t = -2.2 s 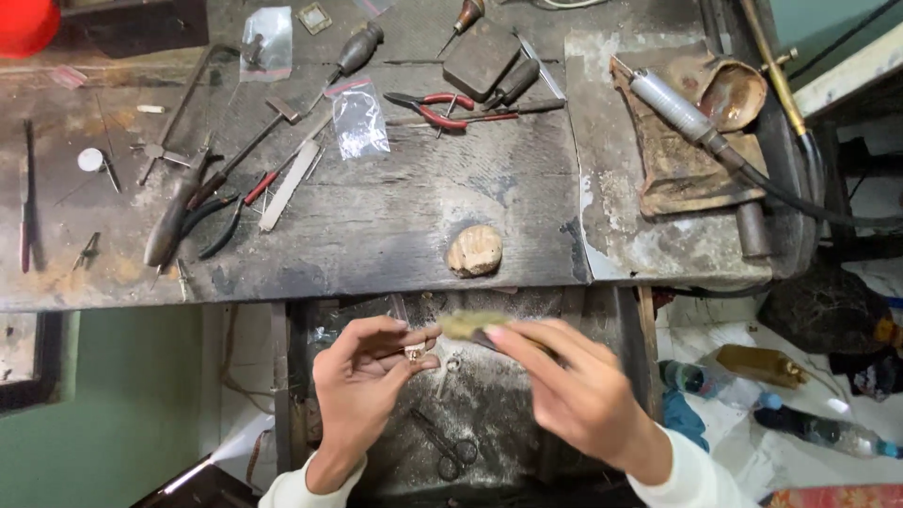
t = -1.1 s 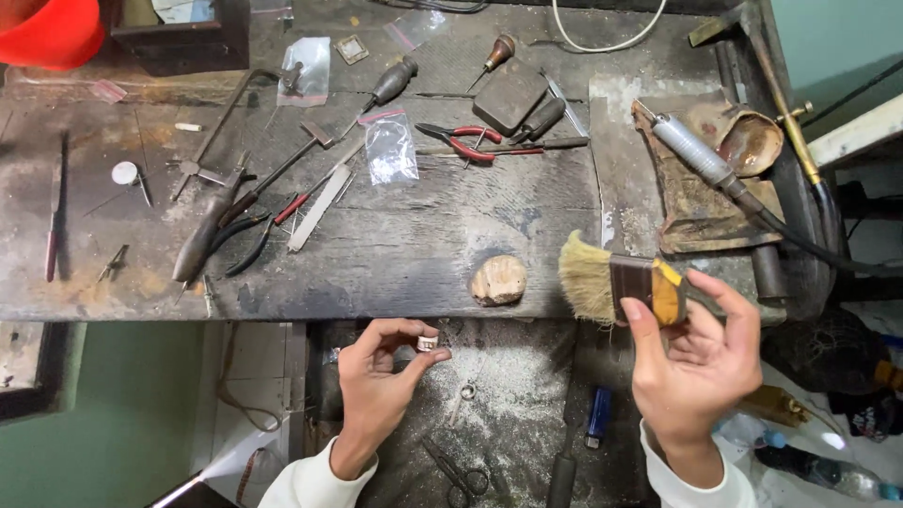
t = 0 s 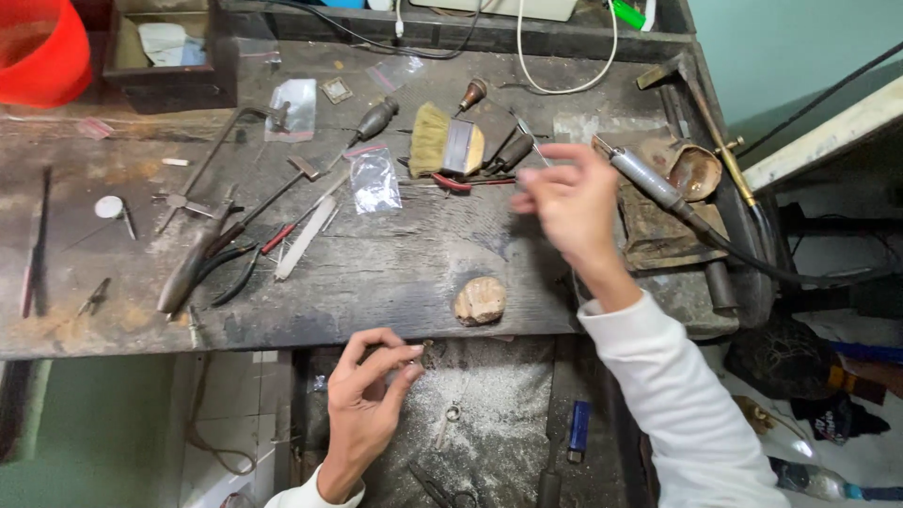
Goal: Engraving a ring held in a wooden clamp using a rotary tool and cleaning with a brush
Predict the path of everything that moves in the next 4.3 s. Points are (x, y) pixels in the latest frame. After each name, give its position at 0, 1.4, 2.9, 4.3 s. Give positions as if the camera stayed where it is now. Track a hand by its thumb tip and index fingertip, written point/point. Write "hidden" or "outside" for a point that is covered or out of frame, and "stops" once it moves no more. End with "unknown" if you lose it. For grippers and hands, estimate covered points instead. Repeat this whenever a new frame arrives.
silver ring: (420, 354) (434, 296) (434, 296) (486, 272)
silver rotary tool handpiece: (648, 179) (698, 394) (599, 295) (603, 278)
flat gray file strip: (306, 237) (306, 237) (460, 281) (350, 198)
left hand: (418, 366)/(419, 353) (305, 289)/(295, 266) (463, 335)/(464, 304) (485, 270)/(489, 263)
right hand: (519, 173)/(534, 154) (700, 392)/(711, 373) (576, 307)/(616, 286) (592, 285)/(623, 271)

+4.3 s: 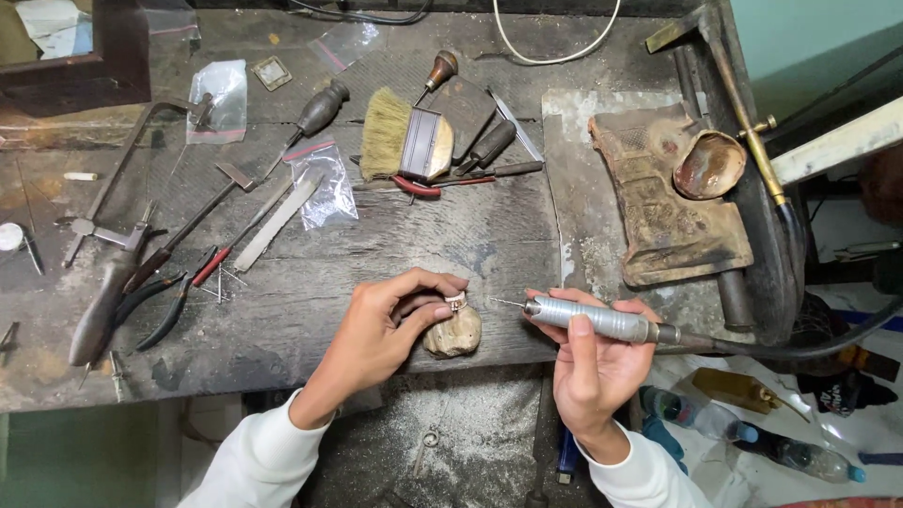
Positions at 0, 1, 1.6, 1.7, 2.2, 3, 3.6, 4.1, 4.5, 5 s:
silver ring: (456, 301) (463, 307) (463, 311) stops
silver rotary tool handpiece: (593, 319) (584, 347) (571, 345) (571, 346) (568, 344) (581, 346) stops
left hand: (450, 309)/(454, 300) (454, 316)/(454, 312) (451, 311)/(451, 318) (451, 312)/(451, 318) (450, 311)/(451, 315) (452, 314)/(474, 295) (451, 319)/(473, 312) stops
right hand: (579, 322)/(618, 307) (562, 353)/(607, 337) (544, 347)/(588, 339) (543, 348)/(589, 337) (542, 344)/(589, 336) (560, 349)/(605, 337) (559, 345)/(605, 332) stops

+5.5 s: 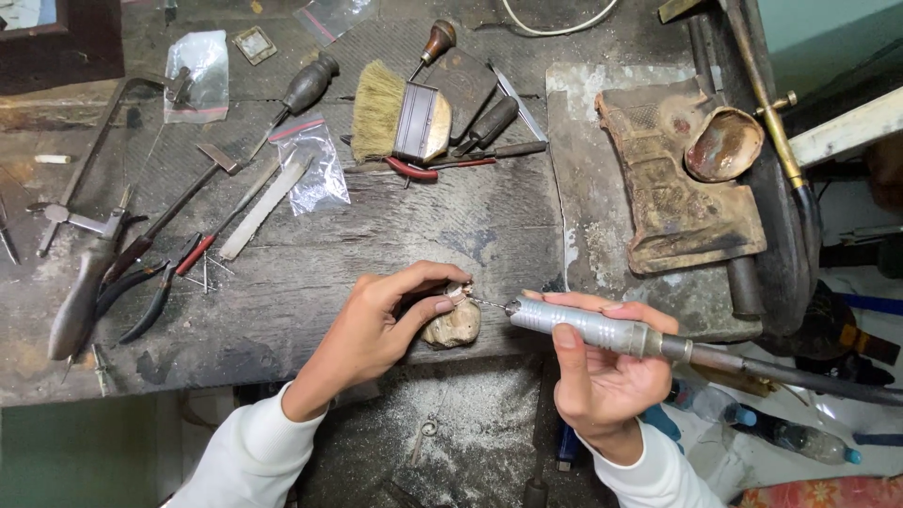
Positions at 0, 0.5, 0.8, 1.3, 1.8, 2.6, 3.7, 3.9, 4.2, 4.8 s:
silver rotary tool handpiece: (587, 327) (582, 337) (582, 338) (575, 338) (573, 337) (570, 336) (568, 329) (607, 336) (616, 333) (590, 346)
left hand: (450, 302)/(465, 280) (450, 301)/(463, 282) (450, 302)/(461, 284) (449, 302)/(452, 305) (448, 299)/(448, 307) (442, 298)/(443, 309) (444, 297)/(441, 307) (448, 297)/(443, 306) (447, 300)/(435, 306) (452, 304)/(449, 308)
right hand: (563, 327)/(610, 314) (555, 340)/(608, 328) (551, 341)/(605, 329) (545, 338)/(597, 327) (543, 338)/(594, 327) (523, 333)/(570, 322) (522, 328)/(564, 311) (571, 334)/(630, 323) (588, 332)/(652, 331) (558, 348)/(614, 342)

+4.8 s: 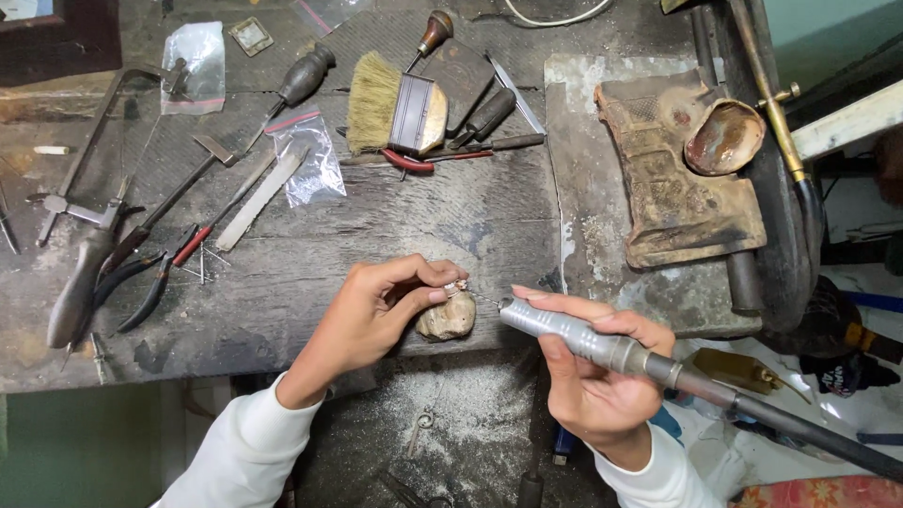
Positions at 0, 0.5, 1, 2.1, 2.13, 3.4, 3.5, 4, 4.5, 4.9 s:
silver rotary tool handpiece: (578, 334) (563, 332) (552, 326) (578, 333) (578, 334) (557, 331) (555, 330) (547, 327) (549, 329) (577, 338)
right hand: (547, 336)/(602, 330) (527, 331)/(579, 334) (506, 326)/(550, 310) (544, 328)/(597, 325) (543, 330)/(594, 327) (526, 334)/(569, 327) (517, 331)/(556, 317) (498, 328)/(530, 307) (498, 324)/(527, 307) (528, 330)/(577, 319)

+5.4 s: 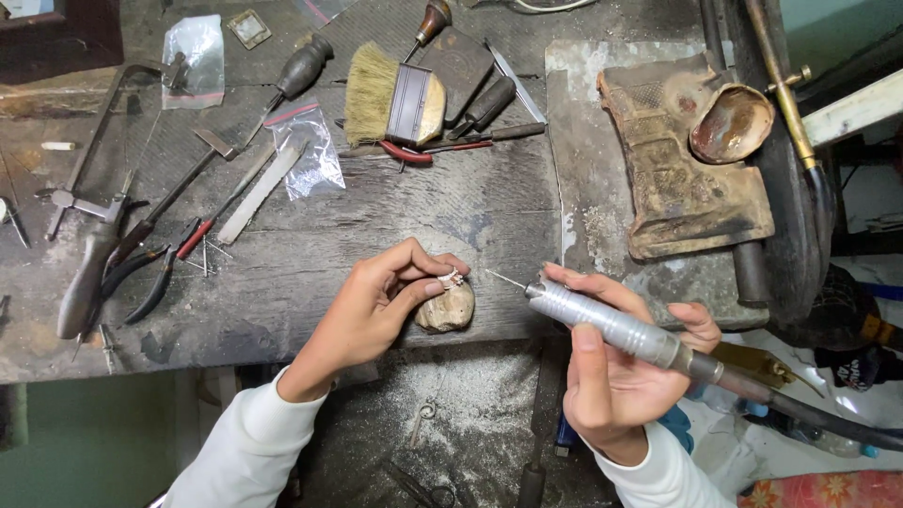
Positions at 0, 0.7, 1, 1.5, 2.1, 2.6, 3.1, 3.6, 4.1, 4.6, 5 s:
silver ring: (451, 279) (449, 275) (441, 272) (436, 267) (386, 282) (386, 282) (386, 282) (386, 282) (386, 282) (423, 282) (451, 282)
silver rotary tool handpiece: (607, 322) (589, 325) (590, 319) (577, 311) (585, 344) (575, 347) (553, 344) (543, 356) (549, 344) (571, 320) (580, 323)
flat gray file strip: (261, 193) (261, 193) (261, 193) (261, 193) (261, 193) (261, 193) (384, 289) (425, 308) (213, 188) (221, 191) (221, 191)
left hand: (440, 283)/(435, 287) (442, 289)/(448, 255) (440, 289)/(435, 251) (434, 286)/(425, 247) (425, 402)/(426, 373) (275, 249)/(262, 226) (378, 313)/(392, 304) (413, 342)/(425, 327) (204, 204)/(196, 192) (396, 299)/(406, 274) (451, 297)/(440, 296)
right hand: (586, 325)/(655, 322) (569, 339)/(625, 327) (574, 329)/(628, 322) (560, 320)/(612, 314) (569, 350)/(620, 344) (561, 356)/(613, 344) (539, 359)/(585, 338) (534, 372)/(580, 353) (542, 362)/(585, 342) (568, 336)/(614, 317) (571, 330)/(618, 319)

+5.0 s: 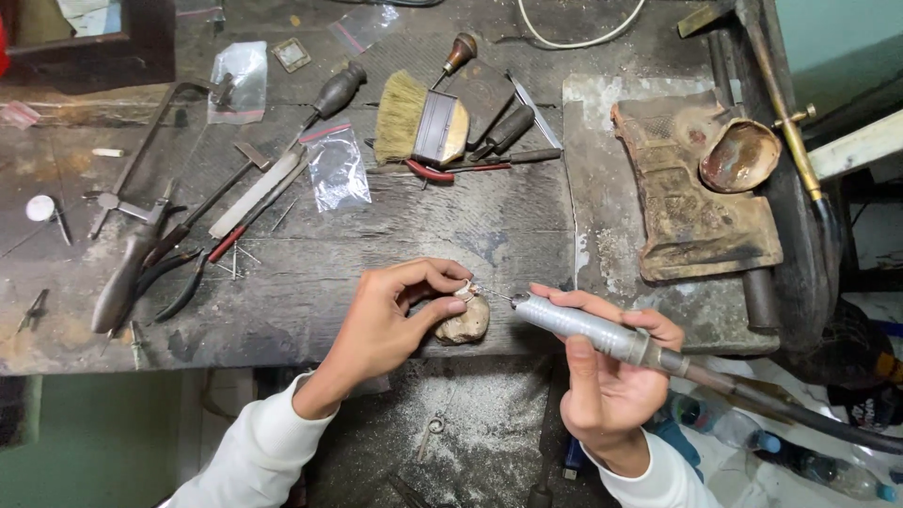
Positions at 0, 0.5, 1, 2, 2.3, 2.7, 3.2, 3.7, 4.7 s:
silver rotary tool handpiece: (588, 330) (581, 343) (579, 342) (580, 343) (581, 343) (580, 342) (574, 339) (563, 340) (564, 337)
left hand: (464, 304)/(453, 303) (460, 300)/(467, 280) (457, 295)/(468, 285) (459, 299)/(467, 297) (457, 295)/(464, 295) (462, 300)/(475, 286) (461, 301)/(452, 305) stops
right hand: (579, 337)/(625, 327) (567, 351)/(614, 345) (564, 352)/(611, 347) (563, 350)/(609, 348) (562, 348)/(612, 343) (560, 347)/(607, 342) (551, 341)/(598, 337) (517, 336)/(547, 318) (518, 334)/(551, 315)

